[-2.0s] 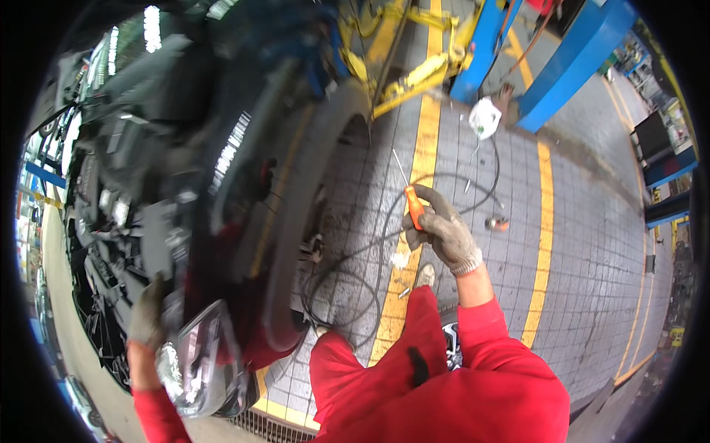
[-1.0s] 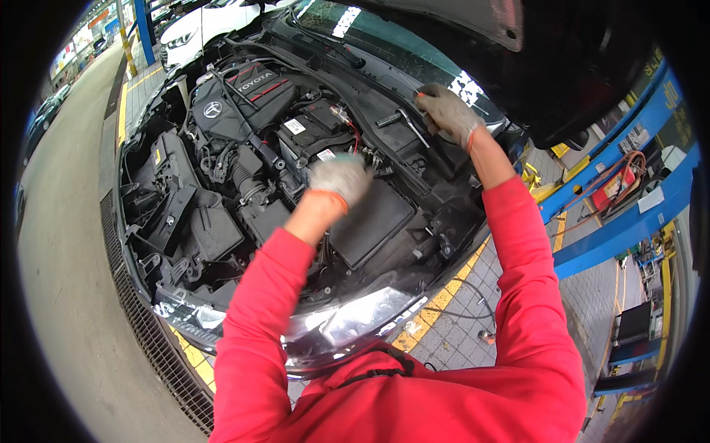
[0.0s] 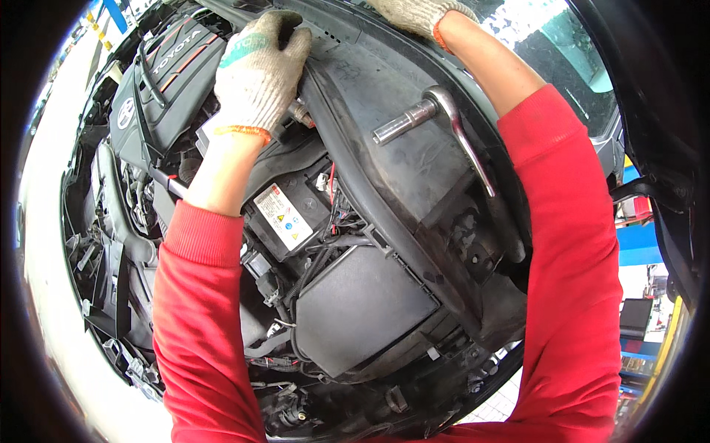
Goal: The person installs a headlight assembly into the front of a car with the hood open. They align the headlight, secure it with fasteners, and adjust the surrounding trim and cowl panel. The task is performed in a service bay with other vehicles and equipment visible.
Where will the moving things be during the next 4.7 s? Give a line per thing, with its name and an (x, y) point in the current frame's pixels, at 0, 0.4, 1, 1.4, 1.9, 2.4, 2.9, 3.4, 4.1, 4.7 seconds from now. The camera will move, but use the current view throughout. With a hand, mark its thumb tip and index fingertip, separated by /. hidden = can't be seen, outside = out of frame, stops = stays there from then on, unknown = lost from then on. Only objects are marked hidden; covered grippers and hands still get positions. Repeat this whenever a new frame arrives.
left hand: (308, 31)/(293, 21) (302, 24)/(291, 12) outside outside outside outside outside outside outside outside
right hand: outside outside outside/(377, 0) outside outside outside outside/(379, 3) outside/(361, 6) outside/(356, 4) outside

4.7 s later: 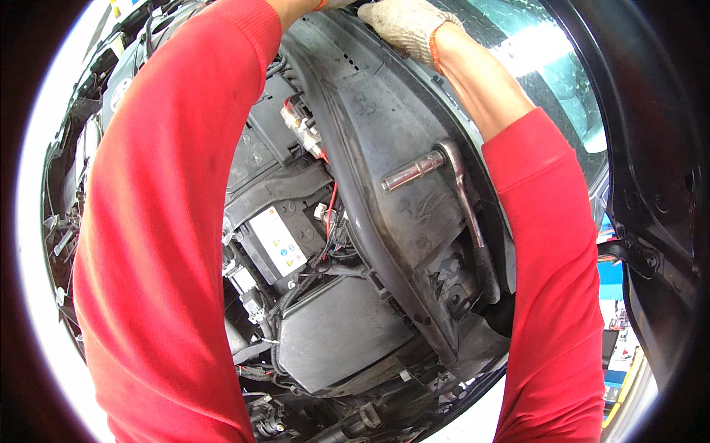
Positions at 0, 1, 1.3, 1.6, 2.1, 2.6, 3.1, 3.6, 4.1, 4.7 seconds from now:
orange-handled screwdriver: hidden (385, 22) (384, 23) (382, 24) (382, 23) (424, 39) (430, 51) hidden hidden hidden
left hand: outside outside outside outside outside (349, 1)/outside (354, 4)/outside (356, 4)/outside (351, 7)/outside (360, 8)/outside
right hand: (360, 13)/(374, 21) (360, 7)/(370, 8) (363, 1)/(375, 8) (364, 4)/(371, 13) (365, 7)/(370, 11) (397, 22)/(413, 25) (401, 14)/(412, 35) (398, 4)/(395, 8) (389, 0)/outside (392, 2)/(389, 5)

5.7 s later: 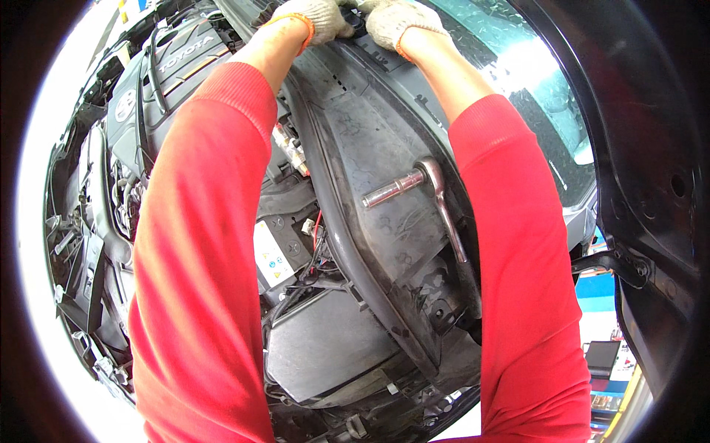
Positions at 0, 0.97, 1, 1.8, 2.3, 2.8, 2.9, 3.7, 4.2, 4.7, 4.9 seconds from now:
orange-handled screwdriver: hidden hidden hidden hidden hidden hidden hidden hidden (64, 308) (152, 416) (155, 413)
small black wiper nut cap: (354, 19) (360, 32) (360, 32) hidden hidden hidden hidden (359, 16) hidden hidden hidden
left hand: (345, 28)/(346, 5) (297, 5)/(289, 11) (299, 11)/(290, 19) (302, 12)/(291, 15) (302, 13)/(296, 18) (306, 12)/(300, 13) (308, 13)/(303, 15) (297, 5)/(295, 6) (83, 322)/(72, 281) (159, 420)/(143, 401) (159, 420)/(148, 399)
right hand: (372, 6)/(369, 12) (371, 5)/outside (373, 11)/(360, 2) (365, 17)/(349, 16) (359, 19)/(349, 24) (350, 9)/(365, 9) (352, 15)/(370, 13) (355, 15)/(379, 5) (274, 4)/outside (92, 308)/(94, 277) (89, 286)/(95, 260)

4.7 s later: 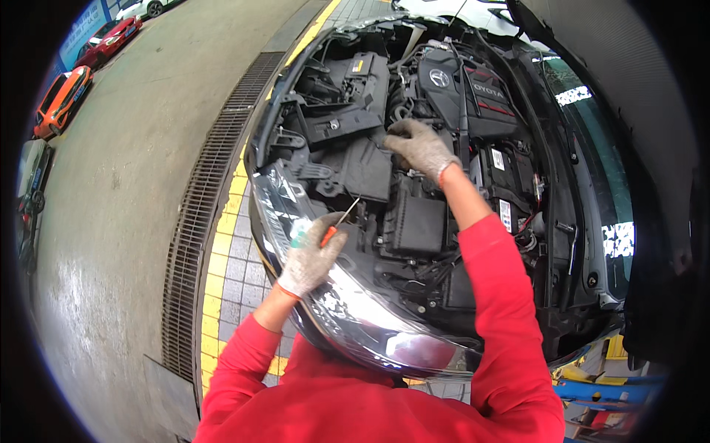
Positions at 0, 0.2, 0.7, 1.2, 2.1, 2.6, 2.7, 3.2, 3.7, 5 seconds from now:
orange-handled screwdriver: (332, 230) (338, 231) (344, 236) (384, 183) (519, 407) (386, 401) (382, 400) hidden hidden hidden
left hand: (344, 236)/(339, 216) (347, 236)/(344, 219) (351, 240)/(351, 225) (384, 189)/(382, 176) (490, 320)/(489, 304) (469, 303)/(457, 293) (467, 301)/(456, 291) (467, 305)/(457, 293) (465, 292)/(452, 268) (437, 305)/(436, 288)
right hand: (385, 139)/(393, 132) (355, 128)/(366, 124) (402, 141)/(412, 138) (458, 271)/(468, 252) (512, 407)/(511, 402) (384, 398)/(380, 400) (378, 398)/(374, 399) (439, 418)/(432, 418) (530, 434)/(532, 430) (583, 271)/(585, 262)

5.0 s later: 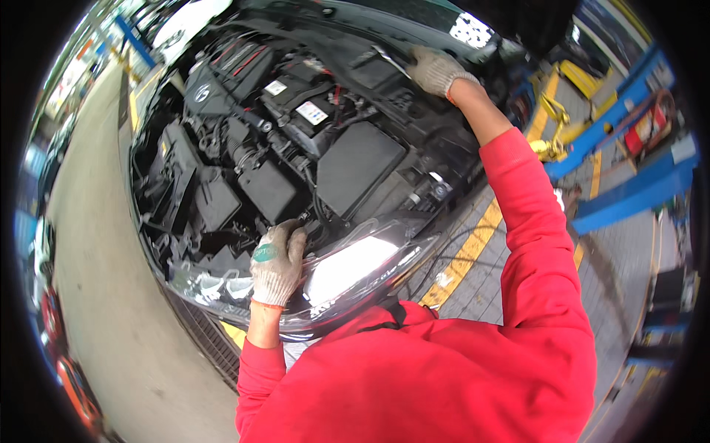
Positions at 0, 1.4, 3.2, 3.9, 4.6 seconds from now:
ratchet wrench with socket: (395, 64) outside hidden outside outside
left hand: (302, 234)/(295, 223) (315, 234)/(304, 232) (314, 234)/(302, 245) (302, 245)/(287, 251) (305, 249)/(289, 255)
right hand: (413, 63)/(414, 55) (355, 8)/(364, 1) (341, 2)/outside outside outside

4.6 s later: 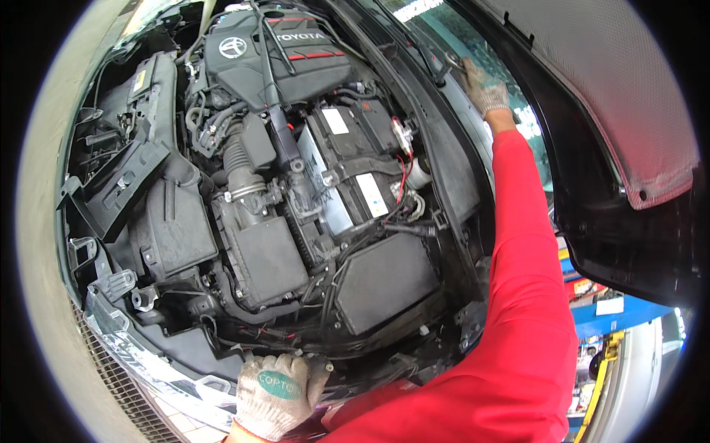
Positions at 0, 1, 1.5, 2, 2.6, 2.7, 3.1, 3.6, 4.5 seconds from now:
ratchet wrench with socket: (461, 70) (456, 68) (468, 70) (470, 129) (456, 162) stops
right hand: (462, 73)/(465, 59) (459, 71)/(464, 71) (472, 68)/(472, 65) (449, 124)/(448, 131) (448, 79)/(455, 85) (444, 70)/(450, 77) (437, 75)/(438, 76) (438, 73)/(440, 71) (429, 74)/(438, 68)

